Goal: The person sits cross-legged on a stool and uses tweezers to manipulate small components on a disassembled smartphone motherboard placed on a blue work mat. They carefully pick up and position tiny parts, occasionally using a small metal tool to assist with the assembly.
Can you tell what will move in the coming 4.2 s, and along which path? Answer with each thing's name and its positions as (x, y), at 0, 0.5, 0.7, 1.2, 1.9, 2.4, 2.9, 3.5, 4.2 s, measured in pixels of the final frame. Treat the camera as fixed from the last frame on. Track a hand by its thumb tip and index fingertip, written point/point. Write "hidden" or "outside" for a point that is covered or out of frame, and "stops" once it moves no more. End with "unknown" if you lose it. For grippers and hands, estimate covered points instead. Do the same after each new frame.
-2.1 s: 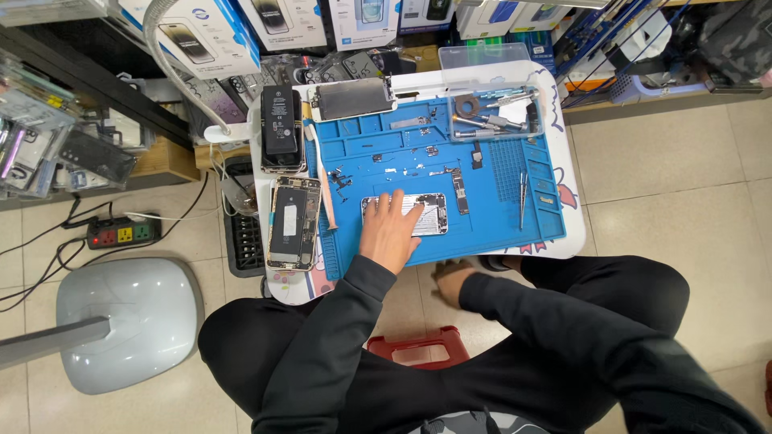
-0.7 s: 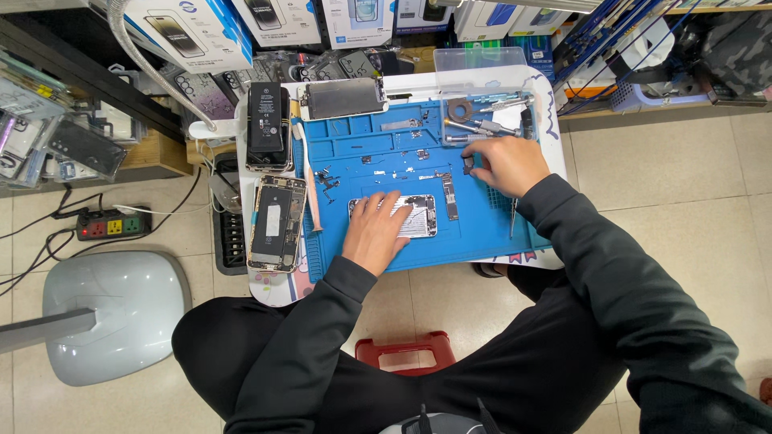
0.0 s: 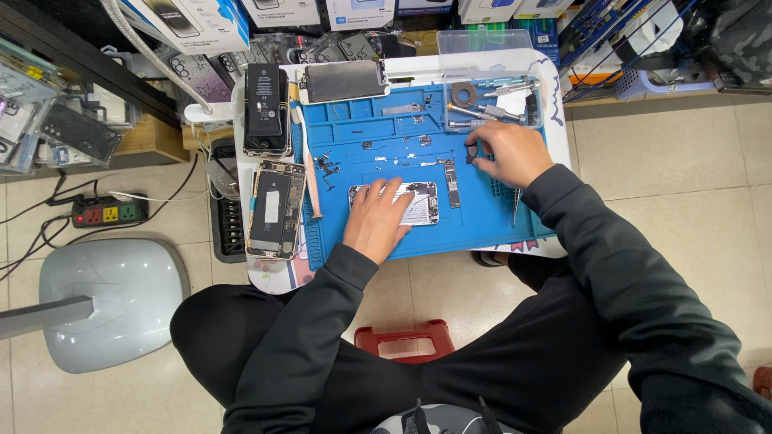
small black phone component with flex cable: (470, 152) (472, 157) (471, 158) (427, 178) (411, 188) (410, 188) (417, 188) stops
right hand: (477, 160)/(473, 144) (477, 164)/(475, 153) (476, 160)/(475, 153) (439, 180)/(426, 172) (422, 187)/(422, 186) (418, 185)/(420, 184) (429, 191)/(431, 185) (431, 190)/(431, 183) (436, 185)/(432, 182)

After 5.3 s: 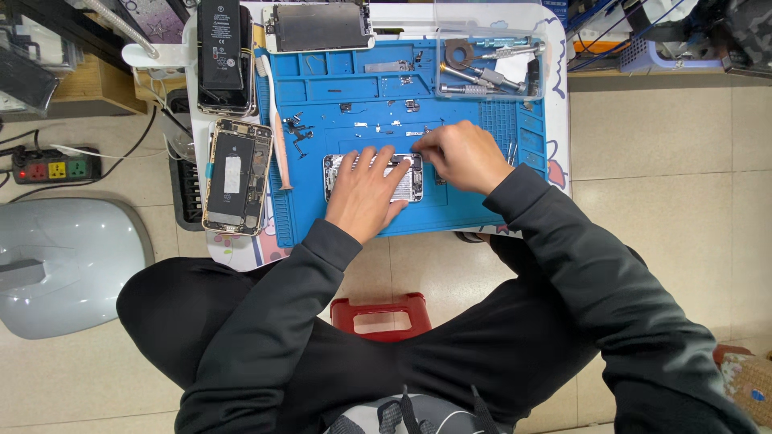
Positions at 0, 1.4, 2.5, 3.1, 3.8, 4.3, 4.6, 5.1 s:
metal tweezers: (511, 154) (506, 175) (396, 111) (351, 93) (400, 134) (412, 161) (419, 160) (434, 158)
tiny metal phone part: hidden hidden hidden hidden (371, 124) (383, 148) (393, 149) (404, 148)
left hand: (404, 202)/(406, 166) (404, 201)/(407, 164) (403, 200)/(402, 160) (405, 205)/(402, 158) (387, 142)/(381, 124) (383, 148)/(388, 133) (393, 151)/(397, 132) (401, 152)/(406, 138)
right hand: (430, 150)/(421, 148) (507, 152)/(516, 155) (397, 111)/(392, 105) (357, 92)/(357, 87) (415, 134)/(408, 129) (416, 155)/(409, 151) (426, 156)/(415, 152) (431, 154)/(426, 151)

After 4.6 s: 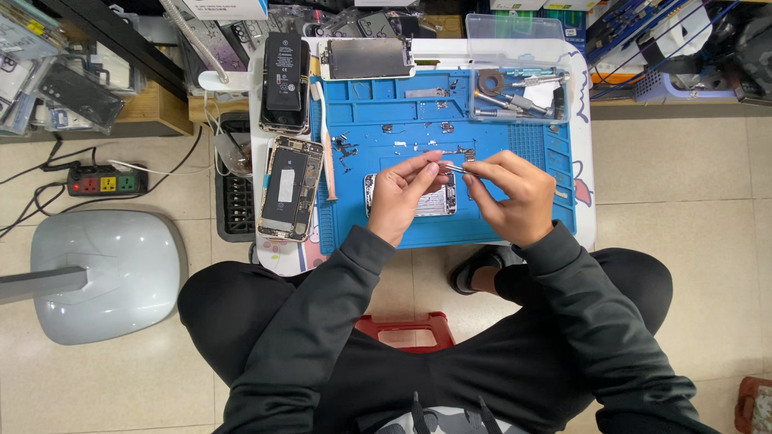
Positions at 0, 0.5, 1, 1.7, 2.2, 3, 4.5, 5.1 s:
metal tweezers: (468, 171) (478, 172) (485, 176) (484, 172) (481, 178) (487, 184) (471, 187) (470, 187)
left hand: (437, 166)/(440, 150) (443, 168)/(446, 156) (450, 170)/(452, 161) (449, 169)/(453, 163) (441, 165)/(450, 165) (449, 183)/(453, 175) (441, 184)/(447, 178) (444, 181)/(453, 179)
right hand: (470, 170)/(461, 166) (473, 169)/(469, 166) (481, 172)/(477, 168) (480, 170)/(474, 167) (478, 177)/(472, 172) (490, 182)/(480, 174) (472, 190)/(469, 189) (473, 189)/(470, 189)

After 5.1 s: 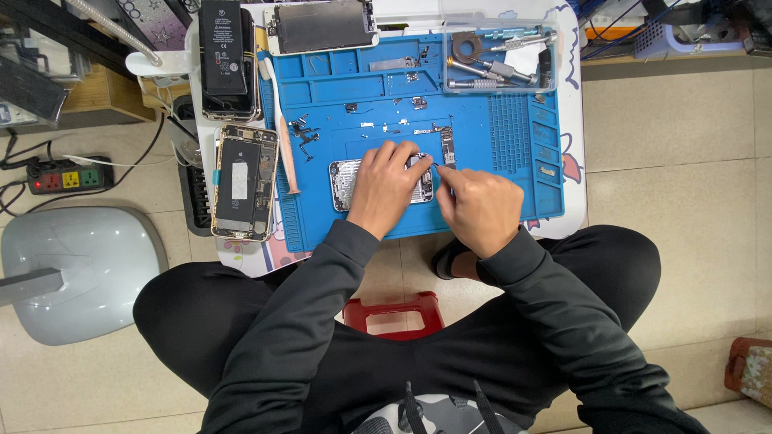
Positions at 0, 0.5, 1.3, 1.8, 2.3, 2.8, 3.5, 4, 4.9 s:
metal tweezers: (443, 174) (443, 176) (442, 176) (442, 173) (442, 173) (441, 172) (441, 175) (441, 176) (478, 153)
left hand: (416, 166)/(426, 163) (417, 166)/(425, 164) (414, 165)/(424, 163) (416, 167)/(424, 163) (415, 167)/(424, 162) (416, 165)/(425, 165) (417, 166)/(424, 166) (417, 167)/(410, 163) (408, 165)/(415, 166)
right hand: (446, 176)/(442, 176) (447, 177)/(442, 175) (449, 178)/(441, 174) (449, 179)/(442, 176) (448, 179)/(441, 175) (445, 179)/(441, 176) (446, 181)/(441, 179) (445, 182)/(443, 179) (479, 153)/(474, 141)

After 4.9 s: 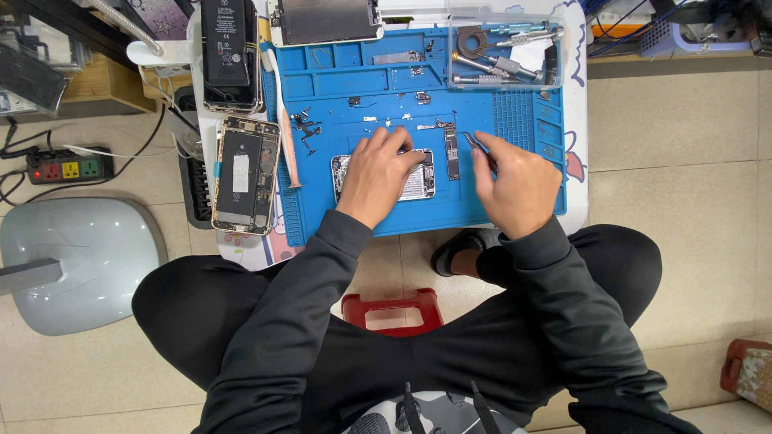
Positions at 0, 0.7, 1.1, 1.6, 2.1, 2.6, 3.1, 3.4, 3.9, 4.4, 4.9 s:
metal tweezers: (481, 149) (466, 159) (467, 140) (436, 160) (436, 157) (437, 157) (434, 157) (437, 156) (440, 156) (487, 127) (481, 141)
left hand: (411, 161)/(418, 162) (410, 161)/(418, 151) (410, 160)/(418, 151) (413, 162)/(418, 151) (400, 161)/(405, 152) (402, 163)/(398, 159) (403, 161)/(400, 160) (409, 158)/(399, 159) (415, 157)/(409, 159) (418, 160)/(411, 161) (417, 161)/(417, 162)
right hand: (483, 150)/(478, 138) (465, 156)/(461, 146) (471, 148)/(464, 119) (425, 160)/(430, 150) (429, 159)/(432, 149) (430, 160)/(434, 150) (427, 162)/(432, 150) (427, 163)/(432, 152) (429, 162)/(432, 150) (484, 129)/(492, 93) (498, 139)/(489, 127)

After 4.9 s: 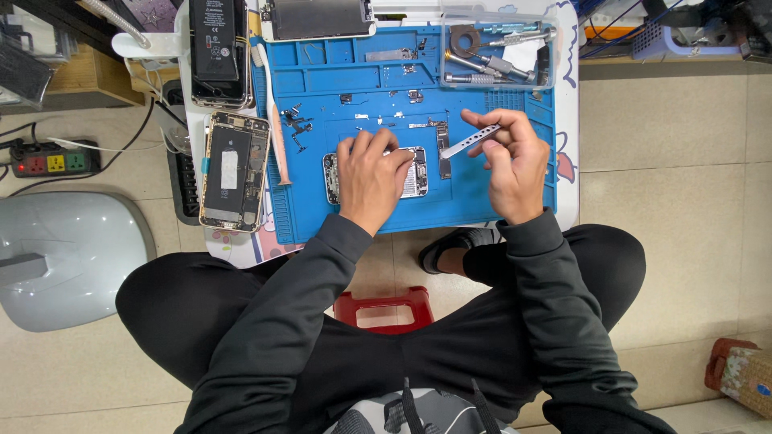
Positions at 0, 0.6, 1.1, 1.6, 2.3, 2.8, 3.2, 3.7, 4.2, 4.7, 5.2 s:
metal tweezers: (472, 141) (518, 132) (516, 115) (512, 120) (511, 120) (513, 120) (511, 122) (512, 123) (508, 127) (507, 132) (506, 135)
right hand: (489, 139)/(481, 127) (506, 115)/(482, 113) (496, 111)/(499, 106) (496, 121)/(496, 118) (495, 122)/(494, 118) (500, 122)/(498, 119) (498, 123)/(496, 120) (497, 123)/(496, 121) (494, 130)/(494, 124) (494, 131)/(490, 125) (492, 133)/(487, 129)

